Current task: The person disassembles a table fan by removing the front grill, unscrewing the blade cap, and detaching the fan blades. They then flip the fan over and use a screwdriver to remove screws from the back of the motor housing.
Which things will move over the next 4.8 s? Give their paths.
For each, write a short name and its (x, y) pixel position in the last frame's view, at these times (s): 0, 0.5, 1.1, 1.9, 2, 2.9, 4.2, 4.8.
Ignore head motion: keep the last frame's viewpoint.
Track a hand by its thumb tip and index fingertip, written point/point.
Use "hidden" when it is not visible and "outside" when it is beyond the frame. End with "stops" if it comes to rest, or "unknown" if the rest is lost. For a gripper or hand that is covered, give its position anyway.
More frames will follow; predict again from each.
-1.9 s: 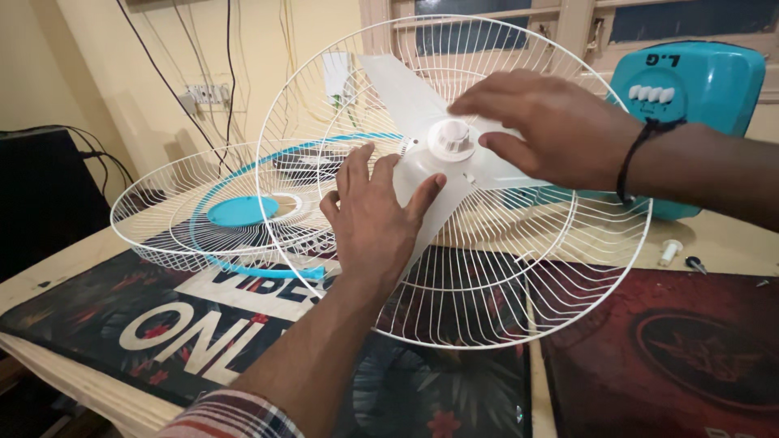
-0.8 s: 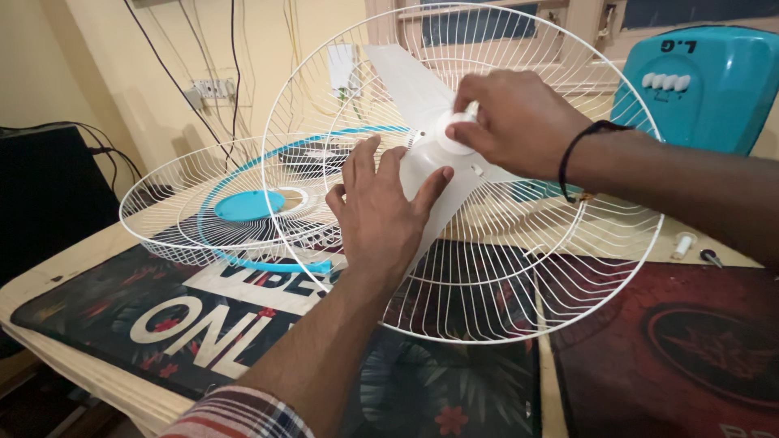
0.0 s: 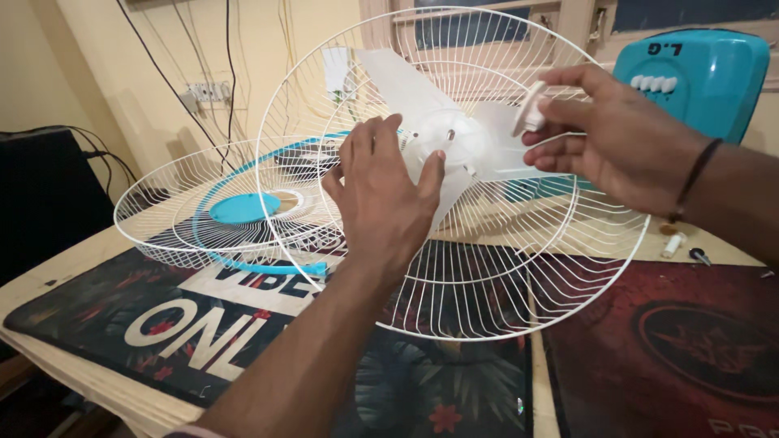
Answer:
white round blade cap: (529, 109) (544, 104) (541, 121) (736, 198) (737, 218) (711, 266) (699, 263) (699, 263)
left hand: (438, 158)/(395, 120) (511, 100)/(495, 112) (523, 129)/(517, 129) (583, 127)/(575, 129) (572, 144)/(565, 140) (542, 215)/(546, 176) (422, 138)/(398, 104) (415, 135)/(389, 120)
right hand: (548, 102)/(537, 82) (548, 132)/(558, 104) (589, 146)/(582, 98) (757, 212)/(756, 207) (761, 235)/(761, 232) (733, 291)/(733, 281) (571, 141)/(564, 134) (509, 109)/(513, 73)

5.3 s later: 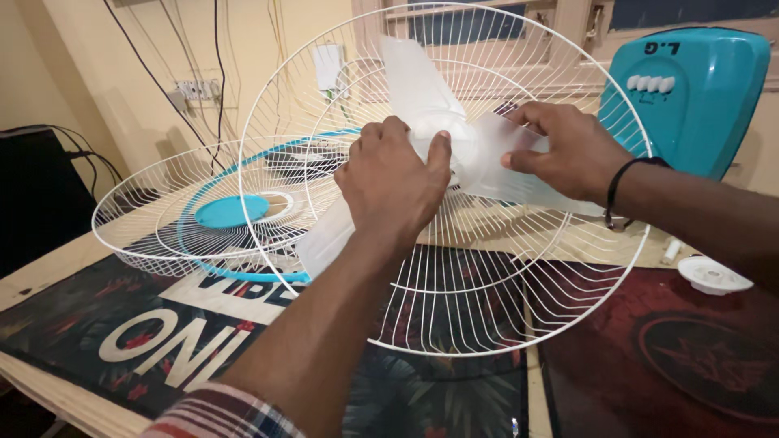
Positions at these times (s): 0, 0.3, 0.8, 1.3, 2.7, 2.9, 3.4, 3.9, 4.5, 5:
translucent three-blade fan propeller: (443, 144) (449, 144) (449, 146) (449, 148) (452, 138) (452, 139) (457, 131) (452, 121) (370, 107) (189, 99)
left hand: (444, 138)/(402, 134) (448, 137)/(407, 136) (446, 142)/(408, 135) (448, 144)/(418, 138) (423, 131)/(385, 96) (450, 156)/(398, 125) (477, 185)/(413, 112) (407, 138)/(350, 111) (240, 180)/(241, 209) (73, 221)/(101, 233)
right hand: (506, 162)/(511, 132) (508, 168)/(507, 157) (508, 172)/(517, 168) (508, 170)/(515, 170) (519, 162)/(521, 169) (518, 161)/(520, 169) (540, 159)/(537, 173) (551, 161)/(548, 179) (469, 132)/(472, 132) (388, 103)/(400, 67)

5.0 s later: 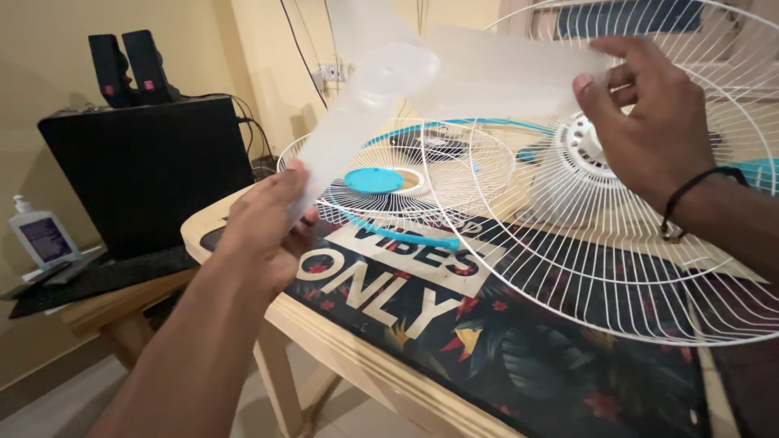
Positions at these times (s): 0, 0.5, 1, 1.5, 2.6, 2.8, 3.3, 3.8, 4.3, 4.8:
translucent three-blade fan propeller: (396, 71) (299, 108) (353, 155) (369, 164) (384, 165) (381, 168) (386, 171) (418, 165) (425, 167) (425, 167)
left hand: (295, 162)/(307, 176) (258, 184)/(277, 189) (301, 190)/(314, 193) (331, 178)/(319, 186) (384, 181)/(337, 192) (388, 189)/(342, 207) (386, 199)/(345, 200) (402, 140)/(388, 164) (449, 174)/(416, 171) (474, 212)/(419, 189)
right hand: (582, 84)/(599, 50) (533, 124)/(544, 93) (525, 138)/(530, 112) (518, 144)/(522, 119) (525, 158)/(527, 141) (528, 159)/(527, 144) (557, 135)/(557, 119) (597, 147)/(598, 134) outside outside

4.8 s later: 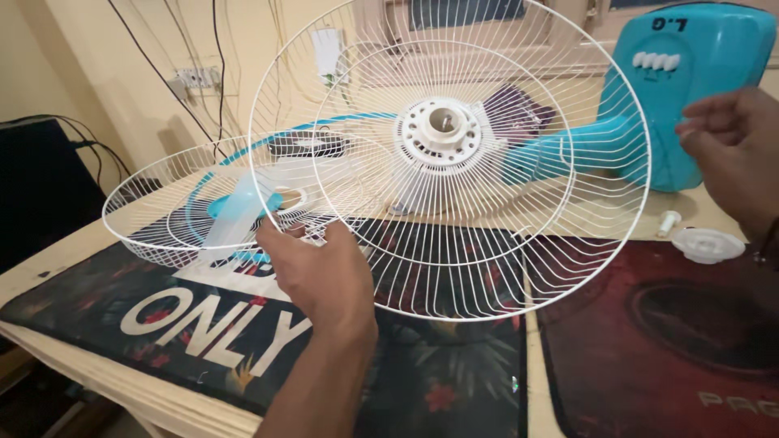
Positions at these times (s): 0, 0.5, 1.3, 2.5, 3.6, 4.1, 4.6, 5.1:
left hand: (330, 220)/(269, 205) (317, 213)/(270, 180) (288, 184)/(282, 175) (275, 156)/(279, 156) (281, 181)/(287, 185) (277, 154)/(295, 170) (282, 134)/(291, 146) (289, 154)/(299, 161)
right hand: (687, 136)/(699, 118) (700, 135)/(761, 103) (717, 62)/(734, 60) (732, 58)/(737, 56) (754, 61)/(756, 71) (734, 54)/(739, 58) (720, 50)/(736, 60) (734, 48)/outside

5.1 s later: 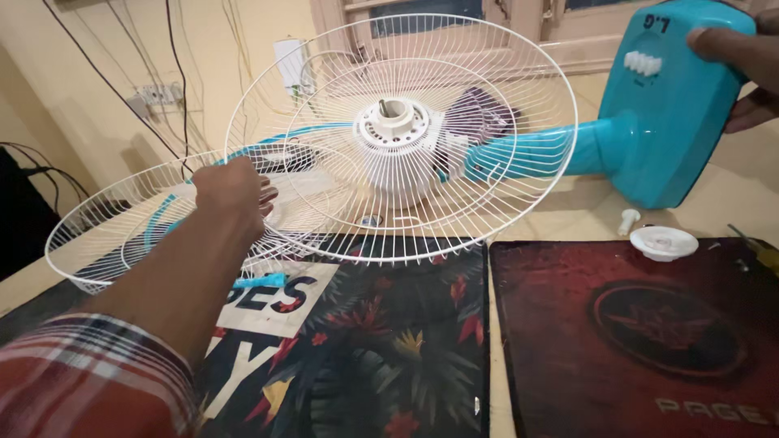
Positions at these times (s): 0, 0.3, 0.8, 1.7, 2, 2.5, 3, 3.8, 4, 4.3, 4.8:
teal table fan body with white rear grille: (465, 158) (463, 158) (461, 157) (466, 164) (465, 161) (464, 159) (461, 153) (490, 151) (502, 151) (512, 147) (518, 126)
left hand: (246, 169)/(258, 175) (240, 179)/(246, 182) (232, 209)/(190, 201) (334, 259)/(332, 295) (350, 261)/(346, 263) (343, 262)/(329, 263) (314, 273)/(330, 260) (350, 229)/(341, 233) (362, 218)/(364, 221) (375, 196)/(366, 207) (372, 168)/(368, 176)
right hand: (684, 43)/(726, 30) (688, 43)/(720, 43) (681, 43)/(724, 33) (636, 163)/(659, 143) (642, 161)/(673, 149) (638, 156)/(660, 149) (633, 157)/(671, 154) (689, 157)/(734, 170) (691, 163)/(737, 167) (696, 154)/(742, 164) (719, 123)/(773, 139)

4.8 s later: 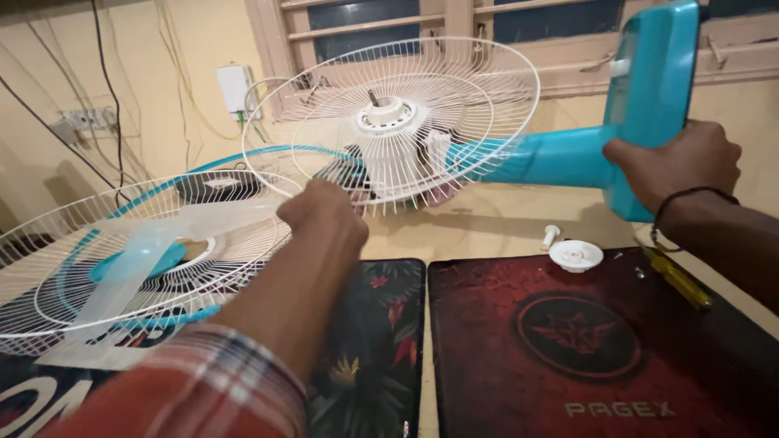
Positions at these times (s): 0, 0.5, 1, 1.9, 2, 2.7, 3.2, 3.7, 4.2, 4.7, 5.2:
teal table fan body with white rear grille: (448, 158) (444, 166) (430, 174) (391, 181) (390, 183) (385, 197) (378, 199) (384, 195) (389, 199) (409, 189) (396, 200)
left hand: (311, 201)/(309, 209) (298, 178)/(299, 191) (273, 138)/(278, 155) (237, 155)/(247, 181) (233, 154)/(243, 183) (242, 157)/(228, 177) (278, 189)/(238, 222) (396, 189)/(409, 200) (413, 161)/(431, 176) (337, 184)/(365, 196) (269, 197)/(308, 217)
right hand: (615, 152)/(658, 165) (595, 143)/(633, 113) (557, 136)/(615, 40) (453, 181)/(504, 68) (442, 192)/(501, 82) (403, 269)/(469, 163) (567, 127)/(619, 98) (602, 119)/(511, 148) (615, 128)/(551, 136) (594, 137)/(546, 149) (538, 155)/(486, 155)

